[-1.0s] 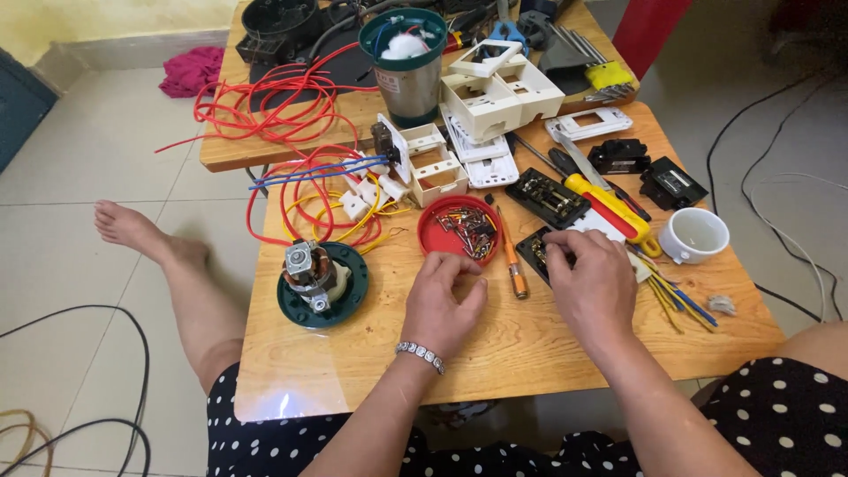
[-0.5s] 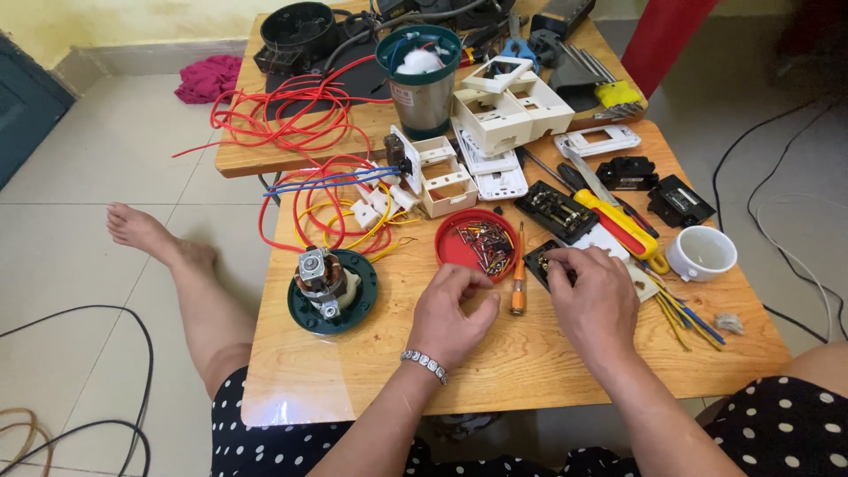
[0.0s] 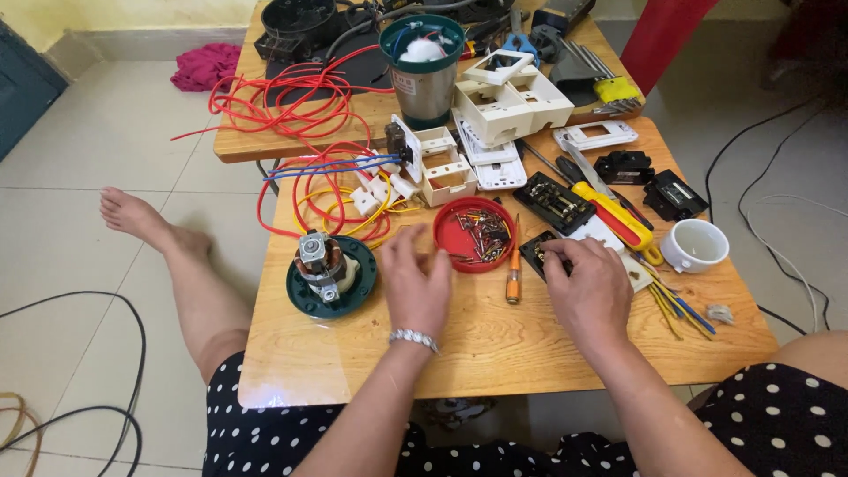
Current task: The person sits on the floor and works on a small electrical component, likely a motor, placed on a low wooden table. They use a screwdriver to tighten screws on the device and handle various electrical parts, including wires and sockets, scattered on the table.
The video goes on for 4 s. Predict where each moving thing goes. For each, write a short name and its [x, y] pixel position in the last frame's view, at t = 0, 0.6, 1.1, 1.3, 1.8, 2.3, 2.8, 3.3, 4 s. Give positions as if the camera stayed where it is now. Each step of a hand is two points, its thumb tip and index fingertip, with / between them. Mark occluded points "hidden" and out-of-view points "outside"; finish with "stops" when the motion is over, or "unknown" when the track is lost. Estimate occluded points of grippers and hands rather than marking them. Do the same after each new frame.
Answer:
black socket module with brass contacts: [554, 201] [554, 201] [554, 201] [557, 208] [499, 268] [474, 309] [481, 338] stops
white cotton wad: [423, 50] [423, 50] [423, 50] [423, 50] [423, 50] [423, 50] [423, 50] [423, 50] [415, 25]
left hand: [445, 258]/[428, 229] [431, 257]/[437, 241] [458, 268]/[450, 232] [460, 275]/[451, 233] [451, 261]/[435, 224] [452, 243]/[454, 243] [443, 192]/[430, 169] [432, 84]/[425, 85] [436, 89]/[432, 61]
right hand: [550, 257]/[545, 251] [569, 250]/[566, 240] [558, 233]/[598, 206] [560, 235]/[598, 209] [526, 289]/[540, 258] [501, 325]/[504, 283] [479, 209]/[482, 186] [464, 114]/[462, 107] [458, 17]/[443, 39]

